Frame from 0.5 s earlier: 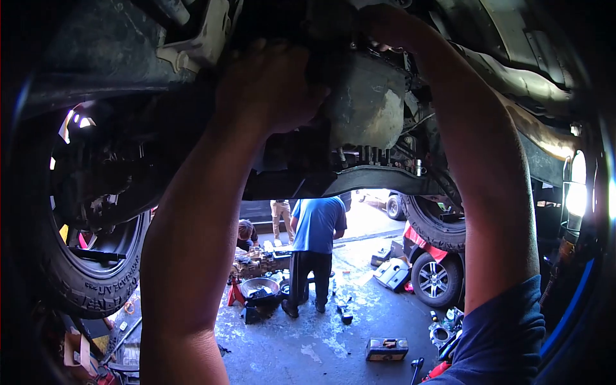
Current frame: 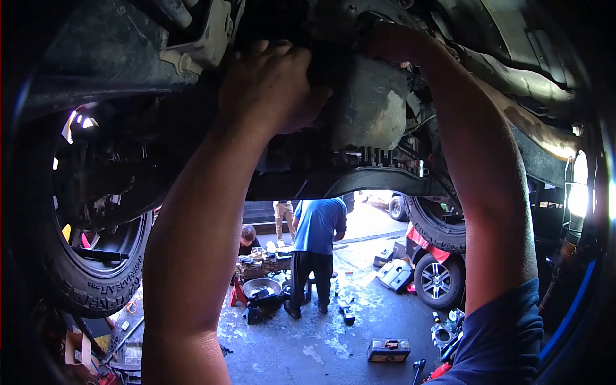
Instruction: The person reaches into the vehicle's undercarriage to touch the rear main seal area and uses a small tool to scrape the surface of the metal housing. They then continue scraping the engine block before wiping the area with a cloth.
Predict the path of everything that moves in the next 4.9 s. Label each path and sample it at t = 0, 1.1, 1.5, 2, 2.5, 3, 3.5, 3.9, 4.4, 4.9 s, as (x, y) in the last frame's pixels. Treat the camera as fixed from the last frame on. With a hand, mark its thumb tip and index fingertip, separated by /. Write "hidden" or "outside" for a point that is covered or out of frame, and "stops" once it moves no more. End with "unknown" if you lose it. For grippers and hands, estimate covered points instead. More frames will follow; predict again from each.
small metal scraper tool: hidden (378, 5) (383, 6) (402, 10) (400, 6) (430, 21) (449, 32) (441, 32) (446, 37) (453, 46)
right hand: (359, 49)/(370, 53) (361, 27)/(361, 26) (362, 37)/(363, 36) (384, 47)/(385, 45) (370, 40)/(373, 41) (409, 64)/(406, 56) (412, 53)/(416, 52) (411, 57)/(413, 51) (416, 68)/(416, 67) (418, 68)/(417, 61)

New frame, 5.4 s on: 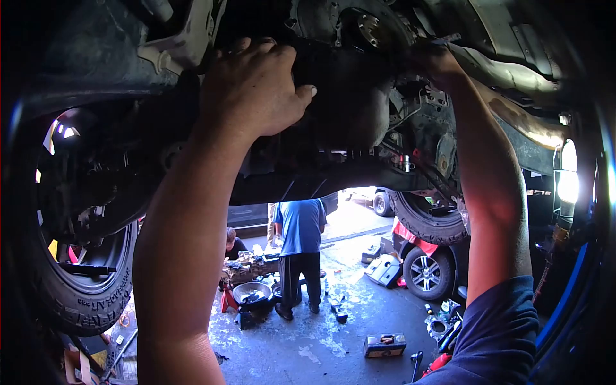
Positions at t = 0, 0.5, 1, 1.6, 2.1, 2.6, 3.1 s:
small metal scraper tool: (442, 40) (441, 42) (439, 50) (439, 38) (445, 48) (437, 46) (374, 103)
right hand: (408, 54)/(406, 52) (407, 57)/(406, 56) (412, 71)/(414, 73) (405, 57)/(403, 57) (418, 69)/(417, 66) (416, 58)/(414, 55) (387, 104)/(388, 101)

